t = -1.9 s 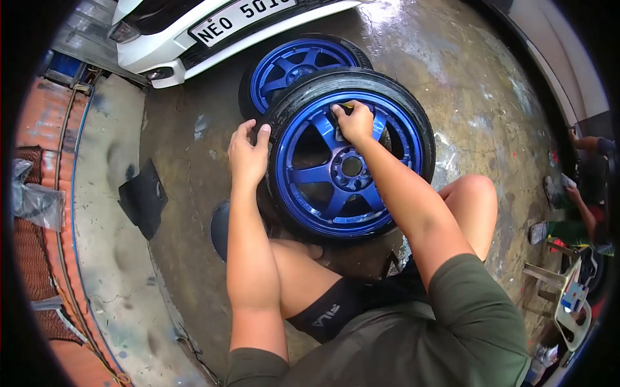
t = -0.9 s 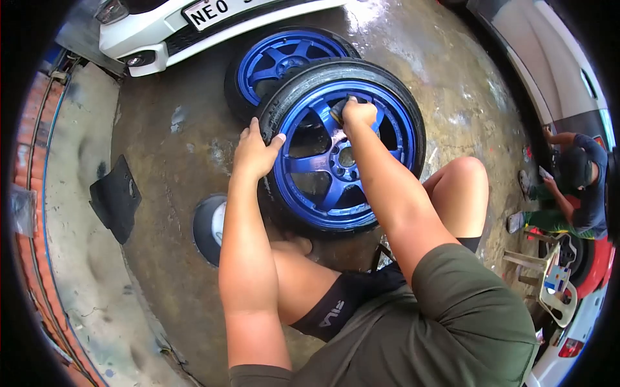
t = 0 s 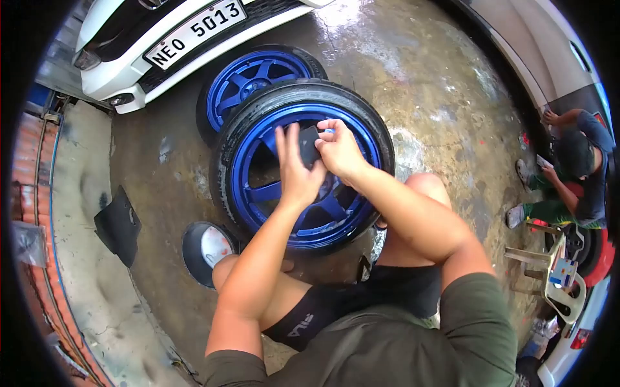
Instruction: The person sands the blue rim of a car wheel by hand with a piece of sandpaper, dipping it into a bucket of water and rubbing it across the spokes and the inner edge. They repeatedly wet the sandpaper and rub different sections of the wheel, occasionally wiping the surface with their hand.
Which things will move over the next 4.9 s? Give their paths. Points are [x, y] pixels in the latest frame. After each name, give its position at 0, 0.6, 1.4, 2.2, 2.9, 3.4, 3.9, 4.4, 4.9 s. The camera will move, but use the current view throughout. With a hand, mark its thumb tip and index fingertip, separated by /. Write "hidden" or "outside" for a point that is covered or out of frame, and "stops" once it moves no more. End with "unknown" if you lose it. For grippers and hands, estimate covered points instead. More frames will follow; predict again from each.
dark sandpaper piece with yellow backing: [309, 145] [318, 145] [310, 134] [316, 135] [318, 134] [168, 252] [187, 237] [219, 214] [298, 194]
left hand: [319, 159]/[293, 130] [315, 124]/[311, 124] [299, 114]/[300, 124] [320, 118]/[316, 125] [323, 120]/[313, 126] [157, 243]/[155, 243] [237, 255]/[232, 253] [218, 218]/[214, 208] [274, 183]/[292, 180]
right hand: [316, 141]/[318, 127] [401, 64]/[403, 60] [388, 65]/[388, 63] [383, 70]/[381, 69] [379, 75]/[378, 74] [353, 102]/[353, 96] [302, 189]/[304, 186] [250, 251]/[244, 210] [304, 191]/[291, 174]

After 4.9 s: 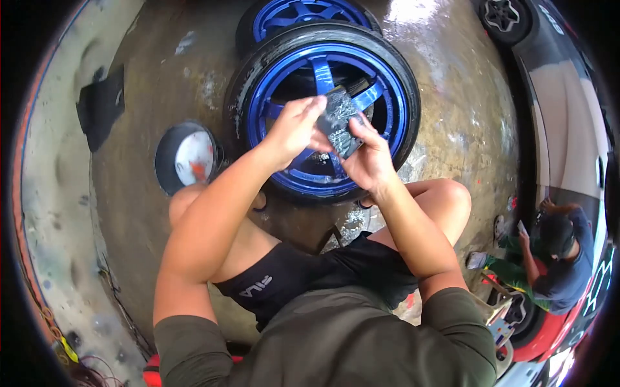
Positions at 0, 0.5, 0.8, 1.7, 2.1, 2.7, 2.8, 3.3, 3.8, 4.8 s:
dark sandpaper piece with yellow backing: [339, 121] [357, 136] [387, 150] [370, 131] [376, 124] [403, 123] [380, 137] [370, 121] [354, 89] [357, 83]
left hand: [325, 98]/[338, 107] [346, 115]/[349, 112] [288, 69]/[278, 57] [284, 88]/[267, 47] [293, 86]/[269, 45] [357, 124]/[364, 93] [354, 117]/[364, 90] [346, 109]/[350, 97] [280, 59]/[269, 34] [278, 63]/[260, 38]
right hand: [352, 120]/[340, 100] [363, 143]/[371, 116] [385, 147]/[404, 138] [362, 136]/[368, 123] [385, 105]/[376, 102] [401, 124]/[402, 108] [385, 140]/[386, 124] [374, 132]/[375, 123] [345, 119]/[347, 94] [357, 96]/[350, 77]

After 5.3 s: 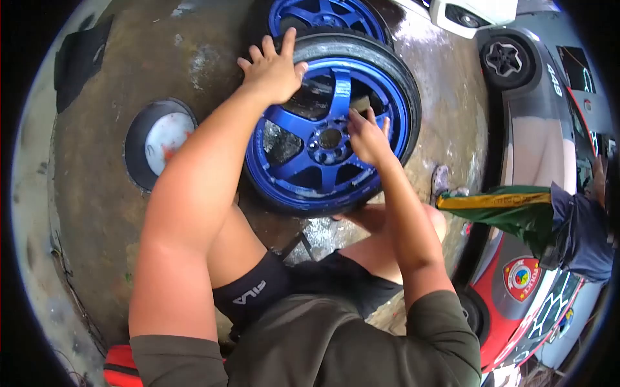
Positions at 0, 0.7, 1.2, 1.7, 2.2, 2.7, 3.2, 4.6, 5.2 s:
dark sandpaper piece with yellow backing: [359, 109] [361, 110] [393, 115] [332, 91] [341, 104] [357, 114] [349, 87] [334, 93] [335, 97]
left hand: [301, 64]/[289, 30] [304, 65]/[301, 31] [346, 141]/[355, 118] [269, 107]/[263, 95] [318, 109]/[318, 92] [339, 115]/[339, 103] [289, 72]/[283, 67] [287, 59]/[271, 51] [285, 63]/[272, 56]
right hand: [350, 126]/[351, 111] [364, 137]/[361, 118] [387, 123]/[389, 100] [333, 121]/[329, 106] [360, 107]/[346, 93] [360, 122]/[357, 116] [345, 97]/[332, 74] [343, 114]/[331, 96] [346, 119]/[332, 95]

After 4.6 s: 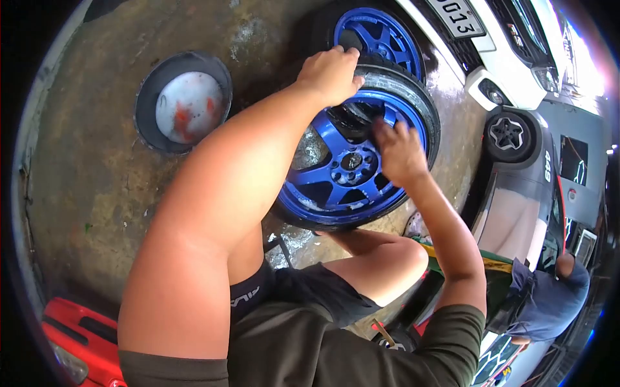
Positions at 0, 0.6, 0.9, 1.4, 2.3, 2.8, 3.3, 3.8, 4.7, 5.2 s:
dark sandpaper piece with yellow backing: [382, 128] [380, 131] [349, 143] [343, 141] [340, 132] [345, 139] [335, 129] [346, 143] [355, 147] [353, 149]
right hand: [383, 150]/[376, 129] [382, 155]/[377, 128] [355, 151]/[355, 138] [346, 155]/[347, 135] [335, 137]/[332, 116] [346, 146]/[340, 126] [341, 147]/[338, 126] [347, 163]/[353, 139] [356, 170]/[357, 143] [355, 166]/[357, 142]

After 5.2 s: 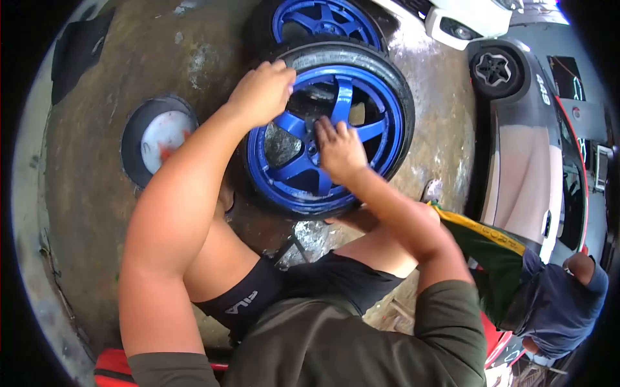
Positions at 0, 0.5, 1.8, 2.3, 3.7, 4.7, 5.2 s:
dark sandpaper piece with yellow backing: [319, 130] [338, 170] [322, 131] [266, 135] [283, 114] [277, 119] [309, 129]
left hand: [288, 89]/[288, 84] [342, 142]/[329, 103] [255, 89]/[249, 80] [257, 74]/[247, 63] [246, 24]/[232, 24] [235, 32]/[222, 40] [265, 30]/[251, 34]
right hand: [326, 145]/[321, 122] [343, 174]/[340, 160] [331, 154]/[329, 127] [268, 156]/[269, 131] [298, 138]/[273, 117] [292, 140]/[271, 119] [315, 154]/[292, 133]

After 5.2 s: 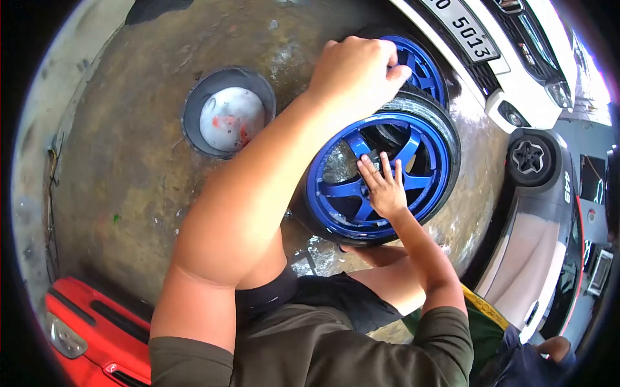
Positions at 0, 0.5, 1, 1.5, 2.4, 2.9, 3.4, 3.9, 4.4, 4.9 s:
dark sandpaper piece with yellow backing: [374, 162] [362, 145] [368, 166] [362, 171] [363, 176] [366, 162] [342, 179] [340, 190] [330, 193] [400, 170]
left hand: [404, 73]/[388, 68] [420, 96]/[405, 85] [444, 113]/[430, 100] [467, 103]/[450, 100] [442, 96]/[427, 91] [440, 98]/[426, 94] [408, 123]/[398, 108] [348, 186]/[365, 148] [344, 188]/[366, 156] [446, 106]/[436, 62]
right hand: [369, 184]/[359, 159] [360, 173]/[354, 147] [356, 186]/[358, 161] [347, 182]/[351, 159] [350, 191]/[359, 165] [338, 172]/[368, 159] [324, 191]/[348, 174] [325, 199]/[347, 183] [319, 203]/[341, 185] [379, 176]/[405, 170]

